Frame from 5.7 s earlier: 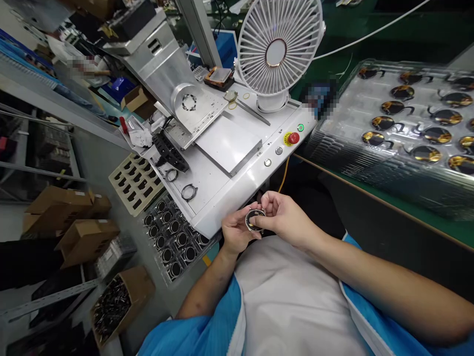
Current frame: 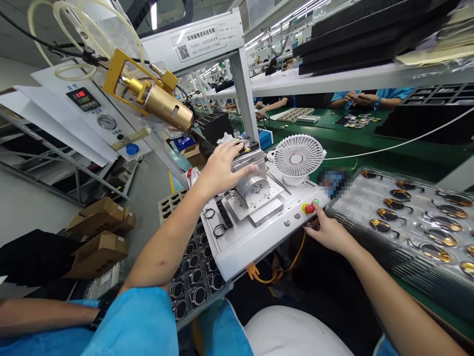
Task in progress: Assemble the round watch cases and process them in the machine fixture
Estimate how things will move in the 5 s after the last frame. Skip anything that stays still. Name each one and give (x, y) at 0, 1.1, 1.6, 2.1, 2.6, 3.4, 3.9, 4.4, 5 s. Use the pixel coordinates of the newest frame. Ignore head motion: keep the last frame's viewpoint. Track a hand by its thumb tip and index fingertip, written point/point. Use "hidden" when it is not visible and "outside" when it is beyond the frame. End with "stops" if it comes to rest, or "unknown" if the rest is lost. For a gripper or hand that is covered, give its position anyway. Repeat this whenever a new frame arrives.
round silver watch case: (313, 224) (284, 267) (269, 284) (289, 281) (273, 283) (293, 298) (289, 296) (272, 274) (272, 277)
round watch display with flex cable: (368, 174) (368, 174) (336, 207) (305, 239) (259, 255) (280, 245) (283, 250) (270, 258) (271, 260)
left hand: (256, 169)/(244, 147) (290, 276)/(285, 256) (274, 296)/(268, 274) (291, 311)/(286, 264) (269, 295)/(276, 259) (304, 327)/(290, 260) (298, 323)/(288, 264) (276, 293)/(268, 257) (278, 298)/(266, 261)
right hand: (305, 226)/(311, 203) (329, 207)/(330, 201) unknown

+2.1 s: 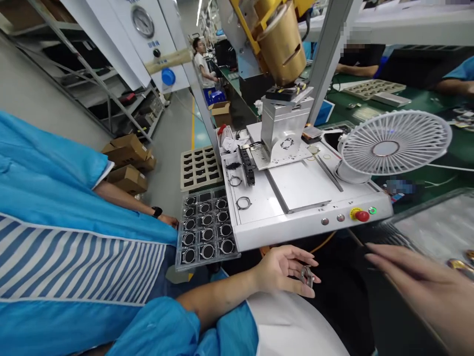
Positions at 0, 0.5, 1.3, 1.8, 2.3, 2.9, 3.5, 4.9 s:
round silver watch case: (307, 276) (289, 271) (309, 292) (304, 288) (294, 263) (296, 268) (296, 265) (290, 251)
round watch display with flex cable: (366, 252) (310, 254) (343, 253) (344, 258) (345, 272) (341, 272) (333, 268) (311, 253)
left hand: (311, 310)/(311, 260) (290, 286)/(298, 250) (312, 323)/(321, 261) (302, 313)/(316, 262) (295, 285)/(292, 247) (296, 291)/(291, 251) (298, 286)/(290, 251) (293, 262)/(288, 234)
right hand: (374, 254)/(369, 247) (329, 220)/(334, 227) (319, 250)/(313, 252) (315, 260)/(316, 258) (302, 267)/(311, 270) (294, 267)/(310, 267) (294, 262)/(303, 273) (291, 252)/(302, 261)

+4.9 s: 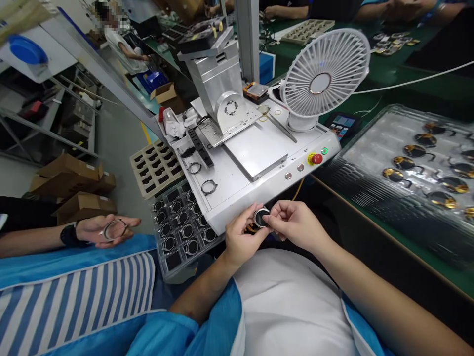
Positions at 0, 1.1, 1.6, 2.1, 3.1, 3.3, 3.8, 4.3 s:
round silver watch case: (261, 218) (248, 223) hidden hidden hidden hidden hidden hidden
round silver watch case: hidden (236, 45) (236, 45) (236, 45) outside (321, 71) (282, 209) (280, 219)
round silver watch case: hidden hidden (159, 209) (176, 201) hidden hidden (238, 21) (238, 21)
round watch display with flex cable: (261, 218) (248, 223) hidden hidden hidden hidden hidden hidden
left hand: (268, 226)/(256, 202) (253, 228)/(254, 221) (163, 210)/(163, 205) (183, 206)/(178, 196) (266, 4)/(238, 26) (258, 33)/(244, 40) (222, 36)/(210, 11) (214, 53)/(198, 37)

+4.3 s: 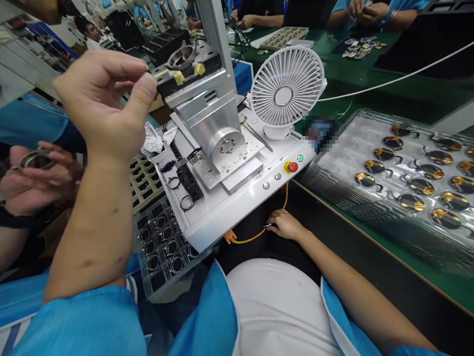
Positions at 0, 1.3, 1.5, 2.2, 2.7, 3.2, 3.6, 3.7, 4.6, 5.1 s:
round silver watch case: (269, 225) (272, 224) (277, 226) (289, 183) (297, 187) (268, 237) (259, 247) (260, 250) (256, 248) (254, 244)
round silver watch case: (181, 56) (179, 55) (176, 55) (146, 48) (146, 48) (146, 48) (146, 48) (146, 48) hidden hidden
left hand: (159, 88)/(148, 70) (191, 67)/(185, 76) (196, 64)/(184, 71) (182, 160)/(176, 117) (244, 242)/(244, 234) (251, 243)/(262, 216) (243, 249)/(264, 235) (246, 253)/(265, 238) (261, 268)/(258, 235) (258, 254)/(253, 231)
right hand: (267, 228)/(265, 225) (277, 234)/(269, 223) (277, 232)/(272, 226) (280, 188)/(282, 180) (289, 191)/(292, 184) (257, 266)/(261, 226) (253, 277)/(251, 237) (254, 279)/(250, 240) (321, 204)/(324, 188) (360, 161)/(374, 167)

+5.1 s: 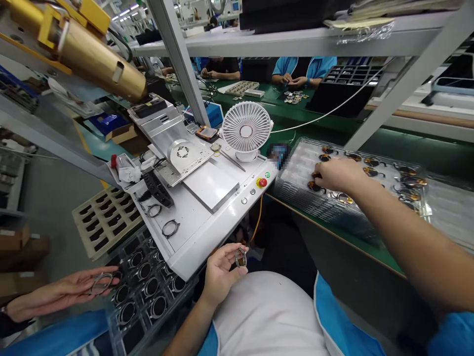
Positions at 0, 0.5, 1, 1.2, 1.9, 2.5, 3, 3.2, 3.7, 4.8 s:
round silver watch case: (241, 260) (250, 263) (222, 265) (222, 274) (250, 274) (231, 253) (233, 260) (233, 260) (232, 260) (221, 253)
round watch display with flex cable: (317, 175) (262, 230) (221, 233) (216, 234) (247, 234) (242, 250) (233, 260) (233, 260) (232, 260) (220, 254)
left hand: (245, 269)/(239, 247) (250, 282)/(251, 233) (220, 277)/(223, 234) (228, 294)/(217, 237) (262, 299)/(247, 245) (234, 270)/(230, 241) (241, 280)/(226, 247) (240, 280)/(226, 248) (239, 279)/(226, 248) (234, 264)/(216, 238)
right hand: (310, 174)/(320, 177) (268, 223)/(261, 226) (231, 182)/(240, 184) (230, 185)/(243, 184) (242, 239)/(244, 236) (238, 248)/(247, 250) (232, 262)/(242, 248) (233, 263)/(242, 247) (222, 263)/(239, 250) (225, 190)/(241, 194)

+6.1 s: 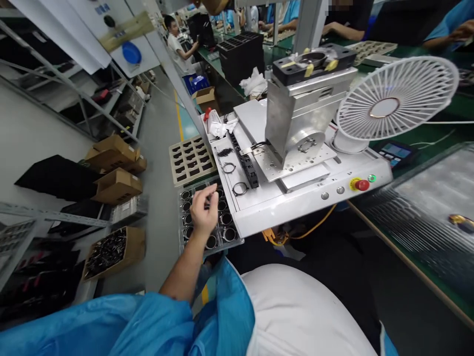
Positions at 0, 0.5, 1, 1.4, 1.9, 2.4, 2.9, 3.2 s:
round silver watch case: (314, 56) (314, 56) (314, 56) (306, 28) outside (376, 199) (351, 200) (349, 201)
round silver watch case: hidden (214, 198) (224, 175) (240, 99) (275, 75) (305, 55) (309, 57) (312, 58)
left hand: (221, 198)/(220, 190) (215, 198)/(217, 193) (226, 181)/(231, 172) (245, 107)/(254, 93) (344, 11)/(316, 44) (314, 53)/(301, 82) (325, 97)/(319, 59) (308, 211)/(309, 198)

